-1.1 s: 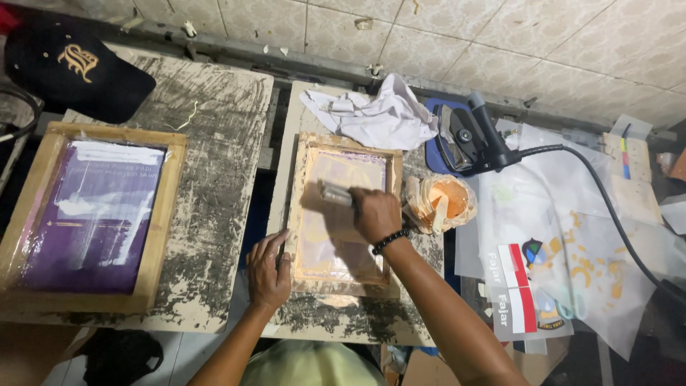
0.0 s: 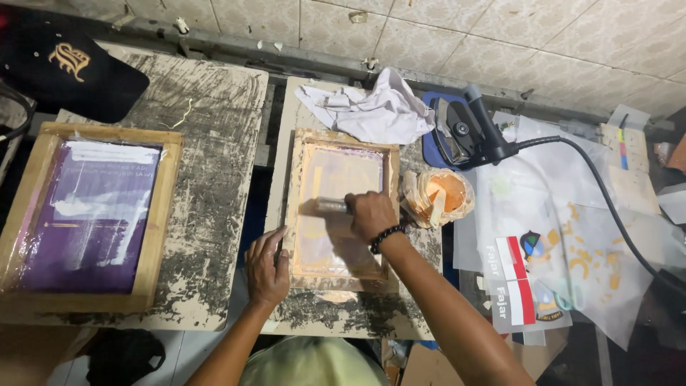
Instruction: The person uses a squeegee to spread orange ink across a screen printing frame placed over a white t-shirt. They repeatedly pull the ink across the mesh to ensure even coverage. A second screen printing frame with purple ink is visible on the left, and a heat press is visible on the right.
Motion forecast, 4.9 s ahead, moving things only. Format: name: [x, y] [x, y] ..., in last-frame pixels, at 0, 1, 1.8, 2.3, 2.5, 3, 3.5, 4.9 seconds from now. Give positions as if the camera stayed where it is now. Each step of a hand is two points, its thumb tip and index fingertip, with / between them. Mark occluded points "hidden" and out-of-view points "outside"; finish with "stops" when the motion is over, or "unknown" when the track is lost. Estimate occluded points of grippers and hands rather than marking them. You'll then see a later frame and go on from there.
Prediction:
ink-stained squeegee: [345, 206] [352, 167] [335, 238] [342, 199] [348, 201] [344, 180] [349, 205] [335, 234]
right hand: [358, 219]/[354, 214] [368, 177]/[360, 173] [355, 245]/[347, 242] [345, 214]/[339, 199] [362, 209]/[353, 204] [359, 189]/[352, 183] [365, 218]/[356, 211] [353, 243]/[343, 238]

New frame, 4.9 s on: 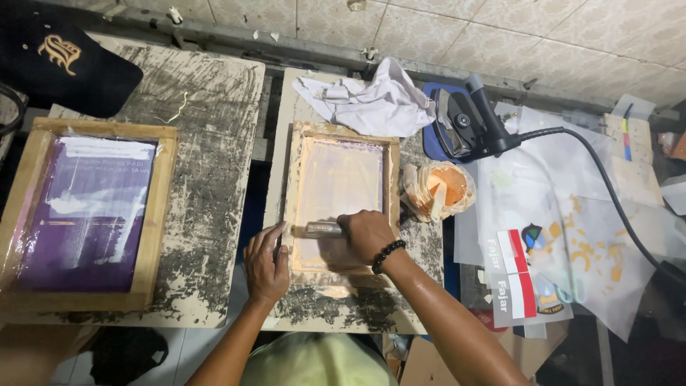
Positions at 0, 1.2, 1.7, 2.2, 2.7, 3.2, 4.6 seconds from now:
ink-stained squeegee: [333, 229] [348, 174] [350, 194] [332, 171] [344, 230] [337, 189] [373, 223]
right hand: [352, 238]/[342, 233] [363, 186]/[360, 180] [361, 205]/[356, 197] [346, 180]/[341, 177] [359, 228]/[354, 234] [340, 199]/[335, 194] [375, 226]/[389, 207]

